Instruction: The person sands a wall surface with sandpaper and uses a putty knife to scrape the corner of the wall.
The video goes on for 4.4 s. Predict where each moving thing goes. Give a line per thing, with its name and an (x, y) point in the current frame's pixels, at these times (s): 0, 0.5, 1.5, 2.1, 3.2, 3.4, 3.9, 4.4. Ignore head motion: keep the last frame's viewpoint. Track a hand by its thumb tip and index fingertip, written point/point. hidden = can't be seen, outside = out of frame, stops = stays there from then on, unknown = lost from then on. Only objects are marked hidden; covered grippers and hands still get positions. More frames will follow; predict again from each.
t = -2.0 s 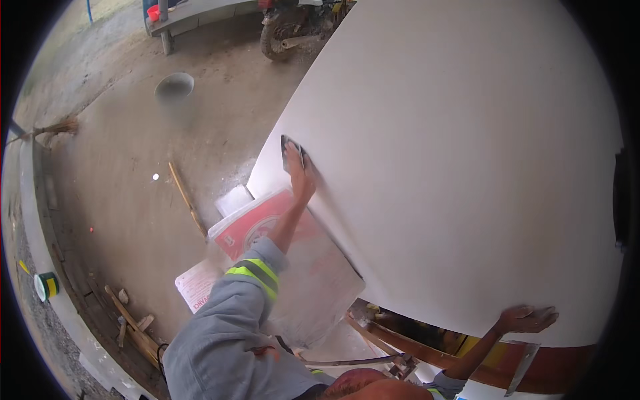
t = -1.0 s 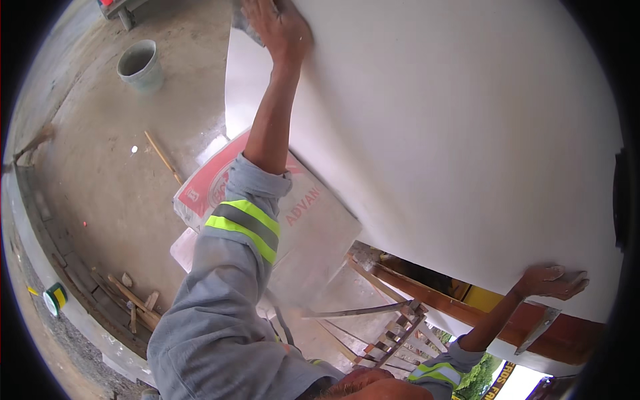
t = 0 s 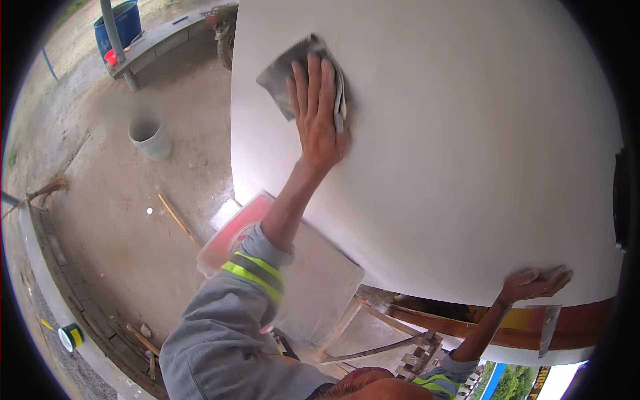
folded gray sandpaper sheet: (300, 76) (323, 140) (397, 5) outside (395, 110) outside (475, 19) (509, 81)
left hand: (340, 99)/(327, 60) (352, 159)/(352, 130) (425, 49)/outside unknown
right hand: (539, 268)/(564, 263) (538, 265)/(562, 259) (536, 261)/(559, 256) stops

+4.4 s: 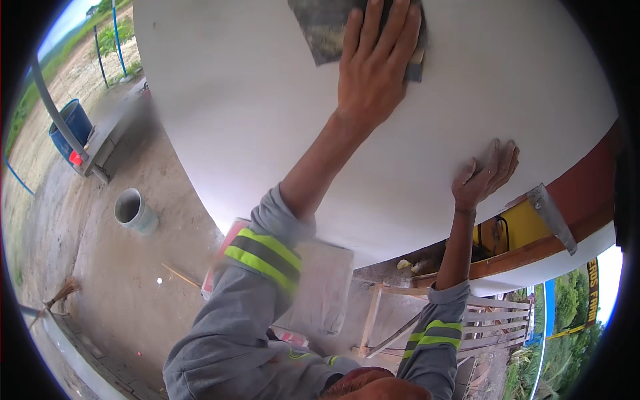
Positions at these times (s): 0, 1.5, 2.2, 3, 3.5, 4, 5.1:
folded gray sandpaper sheet: (350, 30) (315, 317) (400, 374) (383, 290) (343, 208) (440, 185) (431, 232)
left hand: (392, 61)/(411, 20) (311, 310)/(311, 310) (381, 354)/(378, 354) (376, 297)/(376, 287) (353, 212)/(334, 201) (448, 193)/(456, 175) (433, 238)/(436, 227)
right hand: (477, 158)/(497, 139) (363, 316)/(363, 308) (407, 376)/(405, 372) (393, 289)/(388, 284) (444, 225)/(447, 209) (458, 191)/(445, 175) (460, 195)/(440, 180)

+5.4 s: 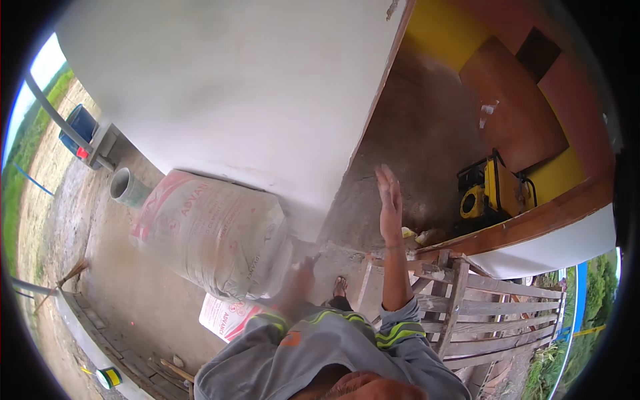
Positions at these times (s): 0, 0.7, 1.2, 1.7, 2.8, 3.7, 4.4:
folded gray sandpaper sheet: (329, 160) (339, 201) (357, 49) outside (330, 172) (344, 192) (337, 192)
left hand: (314, 259)/(314, 246) (218, 232)/(215, 223) (209, 241)/(205, 231) stops
right hand: (387, 182)/(387, 165) (325, 209)/(336, 190) (356, 90)/(367, 41) (385, 45)/(387, 4) (337, 181)/(329, 164) (333, 196)/(348, 183) (322, 200)/(348, 184)

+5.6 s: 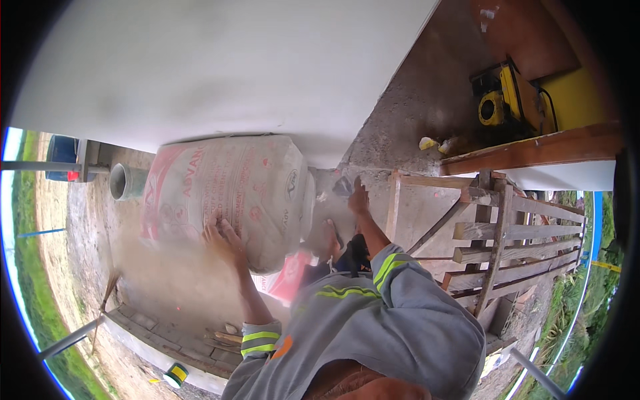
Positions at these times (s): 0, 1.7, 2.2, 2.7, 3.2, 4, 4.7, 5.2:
folded gray sandpaper sheet: (344, 187) (393, 169) (392, 132) (391, 140) (351, 148) (336, 143) (343, 148) (355, 138)
left hand: (224, 220)/(217, 209) (384, 175)/(382, 167) (395, 135)/(386, 128) (399, 137)/(391, 143) (355, 144)/(350, 143) (342, 144)/(335, 142) (350, 148)/(340, 147) (357, 141)/(350, 138)
right hand: (354, 191)/(357, 173) (406, 188)/(404, 178) (474, 195)/(483, 187) (463, 243)/(478, 241) (462, 244)/(475, 239) (459, 262)/(467, 257) (462, 261)/(471, 260) (431, 308)/(433, 308)

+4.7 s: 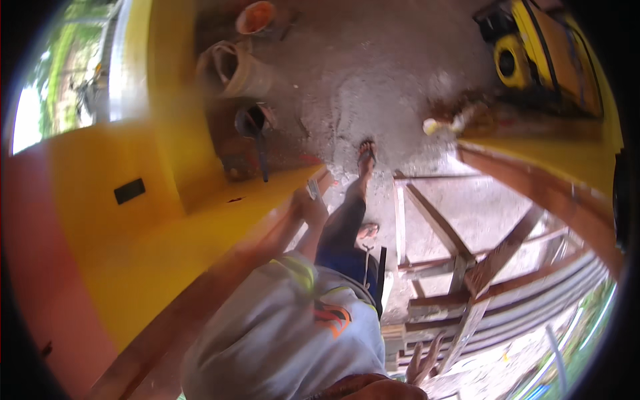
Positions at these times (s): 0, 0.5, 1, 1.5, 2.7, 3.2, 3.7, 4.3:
folded gray sandpaper sheet: (312, 190) (326, 164) hidden hidden (423, 284) (514, 287) (522, 303) (513, 293)
wide metal putty knife: hidden hidden hidden hidden (482, 302) (482, 302) (475, 290) (476, 323)
left hand: (318, 189)/(310, 188) (329, 169)/(322, 164) (375, 180)/(374, 172) (382, 216)/(380, 207) (420, 289)/(413, 285) (508, 295)/(509, 286) (520, 303)/(523, 301) (507, 299)/(508, 295)
right hand: (420, 341)/(440, 330) (391, 365)/(393, 366) (293, 311)/(292, 309) (329, 345)/(329, 343) (389, 359)/(387, 358) (464, 311)/(463, 311) (469, 287)/(471, 294) (473, 321)/(472, 319)

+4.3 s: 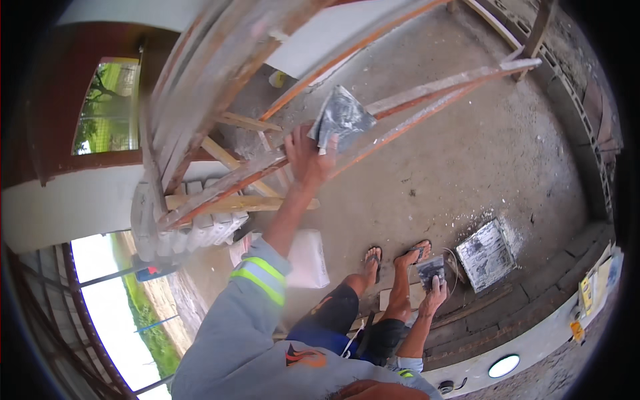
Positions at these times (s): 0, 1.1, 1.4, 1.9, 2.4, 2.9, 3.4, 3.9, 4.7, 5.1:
folded gray sandpaper sheet: (342, 120) (240, 320) (218, 316) (139, 248) (144, 238) stops
wide metal putty knife: (431, 271) (151, 257) (155, 234) (149, 180) (142, 173) (142, 174) (137, 174) stops
left hand: (333, 136)/(318, 125) (235, 316)/(243, 315) (216, 316)/(222, 313) (141, 254)/(143, 253) (143, 239)/(148, 238) stops
right hand: (438, 276)/(437, 273) (166, 240)/(164, 236) (169, 220)/(168, 218) (159, 171)/(162, 172) (154, 163)/(157, 163) (155, 166)/(158, 164) (149, 166)/(152, 164) (147, 165)/(150, 162) stops

